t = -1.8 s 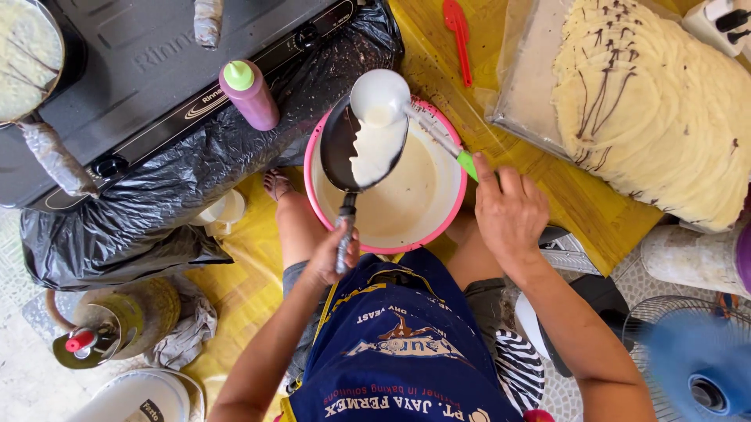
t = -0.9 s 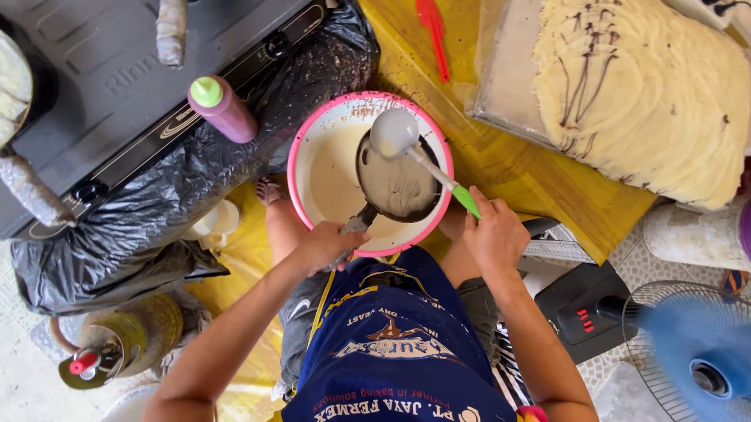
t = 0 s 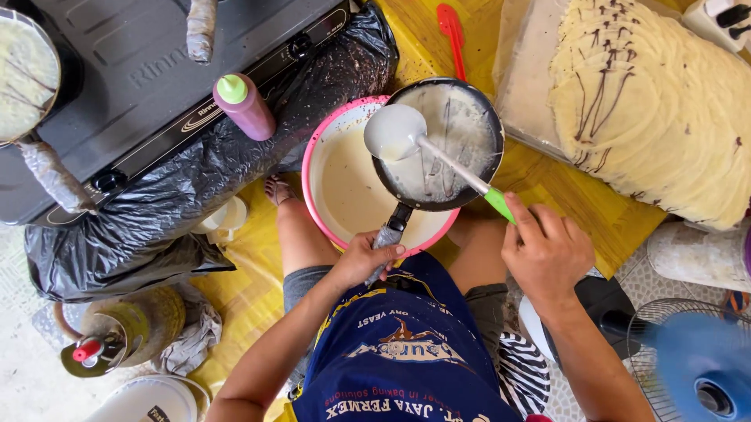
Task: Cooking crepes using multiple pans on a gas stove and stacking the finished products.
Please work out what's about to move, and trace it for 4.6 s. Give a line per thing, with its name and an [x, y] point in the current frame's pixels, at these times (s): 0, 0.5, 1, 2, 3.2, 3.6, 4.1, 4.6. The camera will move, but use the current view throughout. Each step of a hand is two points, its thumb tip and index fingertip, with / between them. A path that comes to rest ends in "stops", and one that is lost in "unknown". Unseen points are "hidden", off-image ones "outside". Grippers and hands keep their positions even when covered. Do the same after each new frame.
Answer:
small black frying pan with wrapped handle: [441, 145] [345, 163] [321, 159] [398, 160] [343, 99] [335, 189] [328, 121] outside
small black frying pan with wrapped handle: [201, 28] [201, 28] [201, 28] [201, 28] [201, 28] [201, 28] outside outside
ladle with green handle: [446, 162] [446, 180] [406, 170] [438, 153] [416, 223] [426, 250] stops
left hand: [402, 251]/[392, 255] [328, 238]/[319, 249] [318, 256]/[313, 265] [363, 243]/[358, 248] [353, 226]/[346, 230] [333, 283]/[326, 286] [343, 217]/[339, 222] [253, 2]/[260, 23]
right hand: [522, 214]/[509, 195] [474, 217]/[479, 198] [428, 203]/[430, 193] [468, 224]/[479, 202] [433, 244]/[433, 239] [354, 103]/[349, 89] outside/[219, 12] [462, 84]/[450, 78]

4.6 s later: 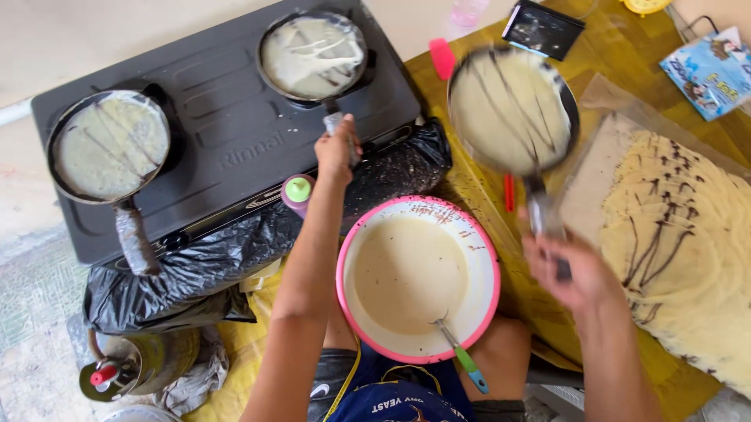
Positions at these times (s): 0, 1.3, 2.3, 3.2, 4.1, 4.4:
small black frying pan with wrapped handle: [313, 56] [377, 161] stops
small black frying pan with wrapped handle: [512, 111] [668, 243] outside outside [132, 326] [311, 298]
squeeze bottle with green cap: [298, 195] [298, 195] [298, 195] [298, 195] [325, 199] [439, 287]
crepe with chocolate stripes: [509, 111] [686, 293] [684, 295] [699, 274] stops
left hand: [349, 118]/[351, 133] [515, 369]/[505, 327] [660, 286]/[658, 251] [673, 276]/[657, 257] outside [333, 410]/[326, 411]
right hand: [535, 231]/[524, 221] [580, 339]/[598, 341] [689, 296]/[697, 295] [731, 338]/[746, 328] [303, 221]/[347, 185] [422, 286]/[443, 250]

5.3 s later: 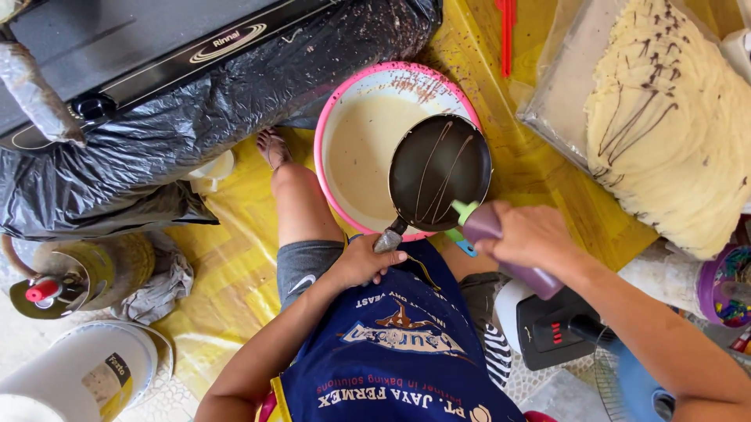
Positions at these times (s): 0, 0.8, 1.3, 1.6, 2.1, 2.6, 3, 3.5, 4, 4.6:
small black frying pan with wrapped handle: [440, 172] [311, 104] [179, 111] [377, 146] [394, 140] [395, 113] [393, 127] [443, 132] [445, 151] [463, 152]
ladle with green handle: [459, 240] [459, 240] [446, 225] [439, 218] [481, 200] [472, 161] [489, 148] [469, 173] [493, 164] [493, 172]
squeeze bottle with green cap: [507, 246] [416, 88] [282, 52] stops
left hand: [404, 256]/[391, 255] [329, 232]/[315, 238] [282, 260]/[261, 251] [350, 243]/[322, 247] [338, 203]/[316, 198] [363, 181]/[351, 198] [365, 200]/[368, 219] [407, 191]/[402, 211] [396, 219]/[379, 226] [412, 230]/[400, 236]
right hand: [482, 239]/[506, 210] [381, 102]/[419, 54] [331, 134]/[361, 85] [462, 222]/[461, 229] [525, 233]/[526, 223] [517, 221]/[518, 195] [531, 214]/[536, 186] [510, 230]/[515, 206] [507, 224]/[518, 206] [518, 238]/[533, 218]

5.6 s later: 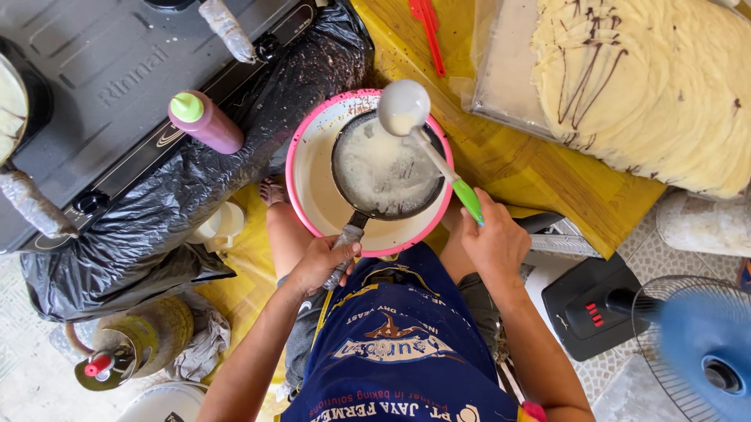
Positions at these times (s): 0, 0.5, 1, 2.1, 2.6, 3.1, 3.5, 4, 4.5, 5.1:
small black frying pan with wrapped handle: [388, 165] [333, 146] [375, 165] [315, 102] outside hidden hidden hidden outside outside
small black frying pan with wrapped handle: [11, 108] [11, 108] [11, 108] outside [228, 29] [549, 161] [605, 129] [634, 72] [146, 139] [138, 238]
ladle with green handle: [434, 155] [447, 183] [419, 224] hidden [457, 244] stops
squeeze bottle with green cap: [207, 122] [207, 122] [207, 122] [207, 122] [207, 122] [207, 122] [207, 122] [207, 122] [203, 134] [198, 150]
crepe with chocolate stripes: [11, 108] [11, 108] [11, 108] outside [203, 33] [555, 160] [578, 143] [608, 121] stops
left hand: [358, 245]/[354, 255] [319, 242]/[308, 249] [316, 234]/[291, 237] [271, 246]/[262, 216] [49, 184]/[74, 193] [82, 252]/[134, 246] [228, 230]/[265, 245] [342, 224]/[350, 224] [301, 284]/[294, 267] [242, 338]/[243, 340]
right hand: [465, 212]/[476, 190] [476, 227]/[484, 212] [448, 242]/[441, 234] outside [333, 169]/[299, 154] [543, 275]/[531, 248] [578, 221]/[623, 202] [607, 181]/[653, 161] [324, 213]/[312, 221] [206, 171]/[206, 124]

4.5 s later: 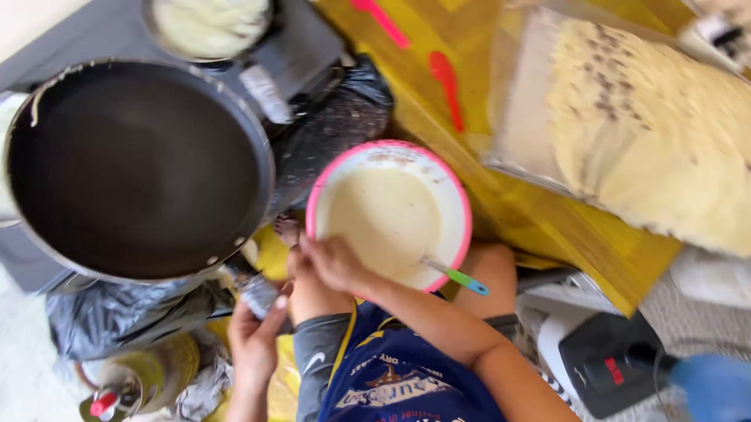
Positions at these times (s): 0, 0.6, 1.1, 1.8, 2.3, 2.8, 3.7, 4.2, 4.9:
small black frying pan with wrapped handle: [138, 171] [116, 267] [340, 238] [401, 240] [189, 220] [189, 213] [510, 277] [515, 265] [316, 241]
ladle with green handle: [453, 274] [453, 274] [453, 274] [453, 274] [453, 274] hidden hidden hidden [415, 255]
squeeze bottle with green cap: [206, 170] [197, 178] [448, 251] [490, 295] [326, 145] [261, 135] [257, 153] stops
left hand: [283, 309]/[277, 292] [224, 365]/[226, 367] [335, 328]/[330, 342] [382, 321]/[373, 333] [262, 329]/[257, 341] [246, 330]/[247, 335] [424, 356]/[412, 357] [439, 341]/[419, 347] [310, 322]/[297, 341]
right hand: [306, 239]/[295, 247] [197, 200]/[199, 156] [404, 264]/[422, 220] [445, 292]/[472, 261] [301, 164]/[328, 116] [257, 161]/[259, 132] [568, 242]/[573, 235] [528, 411]/[550, 398] [455, 260]/[455, 260]

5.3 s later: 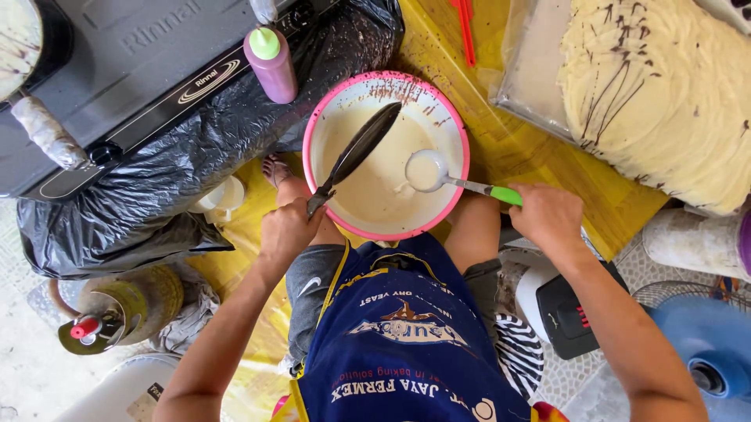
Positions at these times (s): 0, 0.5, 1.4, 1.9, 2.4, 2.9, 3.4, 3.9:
small black frying pan with wrapped handle: [365, 142] [365, 114] [412, 112] [430, 157] [440, 145] [433, 101] [383, 137] [386, 134]
ladle with green handle: [460, 183] [434, 137] [433, 155] [467, 151] [474, 134] [448, 177] [439, 201] [427, 200]
left hand: [325, 212]/[302, 218] [338, 184]/[332, 202] [376, 187]/[377, 209] [383, 216]/[370, 231] [401, 236]/[398, 245] [403, 200]/[396, 214] [332, 202]/[311, 200] [328, 191]/[316, 195]
right hand: [515, 208]/[512, 193] [498, 191]/[490, 163] [493, 207]/[489, 181] [500, 206]/[509, 184] [513, 204]/[519, 176] [497, 239]/[506, 218] [469, 225]/[466, 218] [442, 215]/[443, 200]

